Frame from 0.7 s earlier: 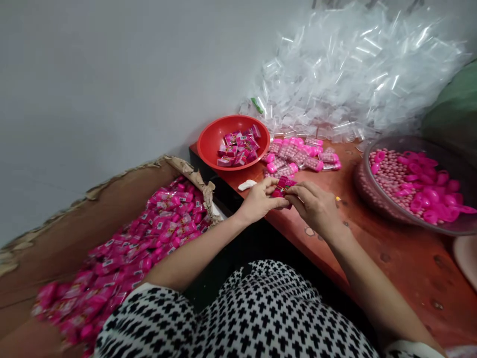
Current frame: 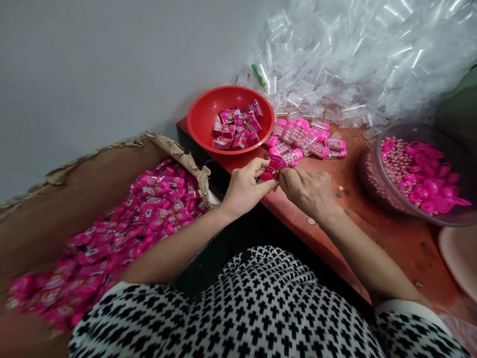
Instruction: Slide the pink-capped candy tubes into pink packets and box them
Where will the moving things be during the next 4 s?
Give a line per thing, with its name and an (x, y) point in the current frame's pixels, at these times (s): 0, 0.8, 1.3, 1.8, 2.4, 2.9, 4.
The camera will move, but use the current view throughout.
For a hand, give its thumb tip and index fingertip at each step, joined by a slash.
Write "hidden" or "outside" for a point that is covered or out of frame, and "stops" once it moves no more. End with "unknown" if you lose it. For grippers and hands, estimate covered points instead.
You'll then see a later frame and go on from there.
stack of flat pink packets: (271, 169) (275, 181) (255, 212) (222, 205) (248, 193) (257, 192) (280, 166)
left hand: (279, 185)/(276, 170) (277, 195)/(279, 182) (259, 226)/(258, 208) (229, 214)/(225, 200) (258, 203)/(253, 190) (264, 198)/(258, 186) unknown
right hand: (284, 175)/(286, 182) (283, 191)/(279, 189) (274, 197)/(280, 200) (257, 200)/(254, 191) (263, 195)/(261, 196) (269, 188)/(262, 180) (295, 159)/(293, 160)

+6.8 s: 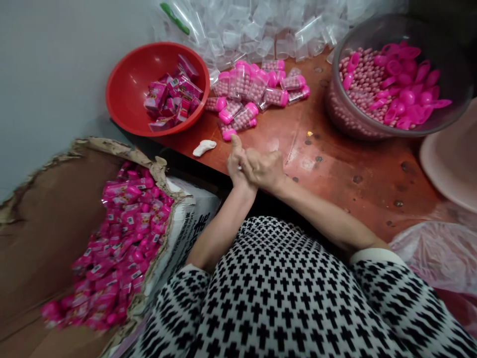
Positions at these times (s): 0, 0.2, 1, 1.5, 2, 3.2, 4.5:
pink printed packet: hidden hidden hidden hidden (261, 158) (226, 159) (233, 139)
left hand: (234, 136)/(247, 154) (237, 138)/(251, 159) (231, 147)/(220, 137) (276, 162)/(278, 157) (261, 154)/(268, 158) (228, 153)/(228, 158) (244, 144)/(244, 151)
right hand: (234, 157)/(245, 163) (250, 139)/(259, 149) (292, 139)/(294, 140) (294, 153)/(295, 157) (259, 154)/(265, 140) (240, 122)/(251, 111) (251, 171)/(258, 161)

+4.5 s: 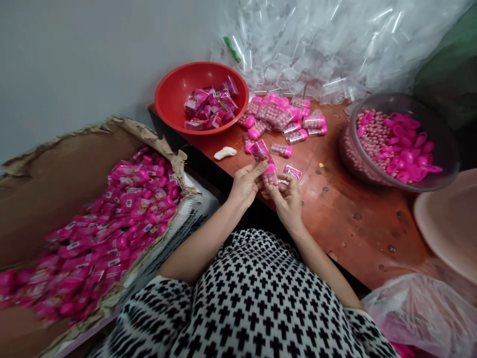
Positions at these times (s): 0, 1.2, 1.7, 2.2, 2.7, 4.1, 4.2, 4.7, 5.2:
pink printed packet: (261, 154) (286, 170) (273, 157) (274, 159) (274, 162) (275, 165) (276, 168) (279, 167) (280, 168)
pink-capped candy tube: (271, 176) (277, 193) (273, 182) (277, 183) (279, 185) (282, 187) stops
left hand: (271, 161)/(266, 166) (290, 188)/(282, 193) (278, 163)/(278, 175) (286, 172)/(282, 176) (288, 176)/(284, 178) (289, 172)/(286, 178) (289, 175)/(287, 180) (282, 171)/(287, 181) (286, 172)/(287, 183)
right hand: (269, 185)/(276, 178) (288, 148)/(294, 162) (278, 192)/(277, 189) (281, 193)/(283, 191) (283, 195)/(283, 194) (285, 197)/(284, 196) (286, 195)/(285, 196) (290, 193)/(290, 194) (289, 195)/(289, 196)

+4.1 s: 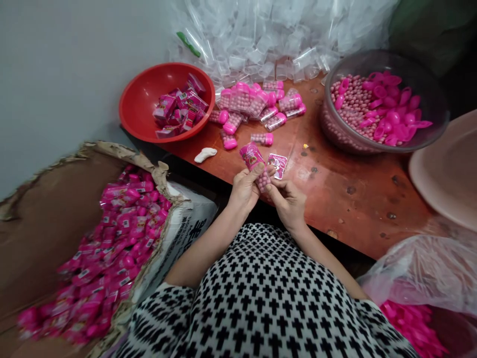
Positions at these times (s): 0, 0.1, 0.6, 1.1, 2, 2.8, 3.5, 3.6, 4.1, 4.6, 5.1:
pink printed packet: (252, 156) (254, 158) (257, 157) (257, 157) (258, 157) (266, 157) (267, 158) (261, 159) (258, 165) (143, 179) hidden
pink-capped candy tube: (264, 177) (264, 179) (264, 177) (265, 178) (267, 176) (269, 179) (270, 178) (268, 178) (264, 178) (147, 182) hidden
left hand: (267, 160)/(267, 167) (269, 163)/(268, 168) (260, 161)/(268, 169) (263, 160)/(268, 171) (265, 164)/(267, 174) (260, 172)/(262, 176) (259, 168)/(264, 172) (264, 164)/(267, 174) (267, 172)/(264, 181) (133, 190)/(178, 172) (276, 170)/(278, 163)
right hand: (268, 186)/(269, 185) (269, 185)/(269, 185) (273, 181)/(274, 182) (273, 184)/(274, 184) (275, 178)/(277, 182) (271, 182)/(273, 177) (271, 180)/(272, 181) (268, 182)/(271, 180) (269, 185)/(275, 178) (271, 177)/(276, 175) (298, 169)/(301, 171)

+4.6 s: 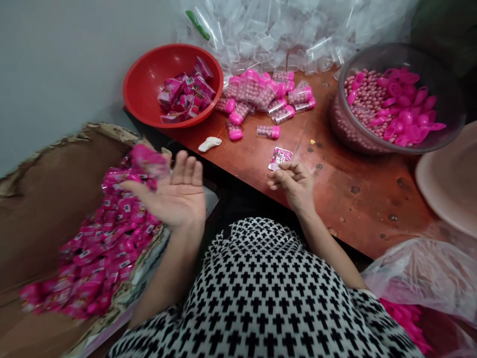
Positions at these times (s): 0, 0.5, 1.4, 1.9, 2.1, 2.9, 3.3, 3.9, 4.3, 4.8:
pink printed packet: hidden hidden (249, 166) (230, 160) (228, 158) (246, 146) (256, 141) (265, 141) (259, 151) hidden
pink-capped candy tube: (268, 131) (268, 131) (260, 130) (256, 127) (259, 123) (258, 166) (264, 164) (268, 161) (264, 164) hidden
left hand: (139, 172)/(184, 157) (281, 165)/(283, 157) (254, 163)/(249, 171) (230, 155)/(230, 162) (224, 152)/(224, 157) (246, 142)/(247, 152) (264, 146)/(261, 157) (274, 149)/(269, 157) (273, 162)/(269, 169) (276, 163)/(272, 150)
right hand: (277, 170)/(282, 168) (305, 164)/(307, 167) (257, 133)/(261, 127) (257, 136)/(262, 122) (260, 131)/(262, 132) (257, 172)/(260, 174) (263, 170)/(264, 173) (268, 164)/(269, 166) (267, 165)/(275, 166) (308, 153)/(308, 161)

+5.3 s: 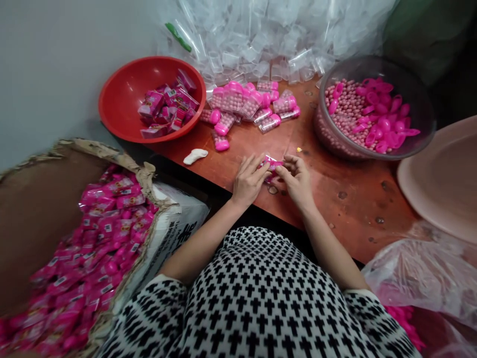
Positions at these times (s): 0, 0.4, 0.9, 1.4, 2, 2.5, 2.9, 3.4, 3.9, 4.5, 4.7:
pink printed packet: (272, 166) (251, 177) (204, 189) (214, 172) (227, 164) (233, 157) (240, 159) (244, 164) (207, 173) hidden hidden
pink-capped candy tube: (221, 140) (221, 140) (221, 145) (237, 179) (242, 183) (243, 180) (247, 179) (247, 178) (215, 175) hidden hidden
left hand: (270, 174)/(272, 166) (251, 177)/(253, 180) (200, 176)/(203, 185) (206, 167)/(207, 169) (223, 161)/(228, 169) (243, 168)/(242, 175) (252, 171)/(249, 180) (250, 177)/(249, 179) (225, 181)/(225, 187) (267, 174)/(269, 165) (265, 172)/(267, 164)
right hand: (277, 166)/(284, 159) (249, 169)/(254, 157) (217, 143)/(212, 143) (236, 178)/(236, 183) (243, 184)/(243, 185) (245, 181)/(245, 185) (248, 175)/(249, 183) (251, 182)/(258, 181) (229, 169)/(234, 180) (293, 157)/(291, 170) (279, 162)/(283, 164)

